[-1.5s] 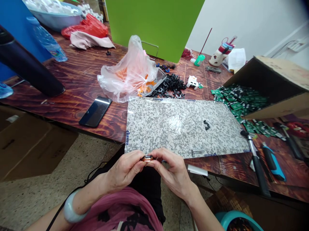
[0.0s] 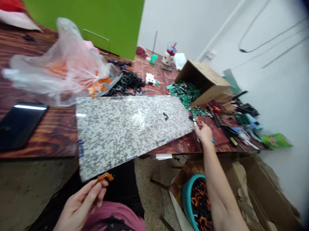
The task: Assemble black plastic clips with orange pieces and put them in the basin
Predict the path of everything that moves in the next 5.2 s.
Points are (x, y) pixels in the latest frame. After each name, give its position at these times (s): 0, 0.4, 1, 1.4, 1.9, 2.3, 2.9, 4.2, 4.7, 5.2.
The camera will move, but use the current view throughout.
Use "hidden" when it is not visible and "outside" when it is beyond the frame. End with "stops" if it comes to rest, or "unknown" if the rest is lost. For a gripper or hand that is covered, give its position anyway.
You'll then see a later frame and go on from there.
orange and black plastic clip: hidden (105, 176) (105, 174) (105, 174) (105, 176) (106, 174) (107, 179) hidden hidden (80, 156)
small mallet with black and yellow head: (197, 129) (183, 141) (126, 185) (124, 189) (129, 199) (132, 185) (163, 145) hidden hidden hidden

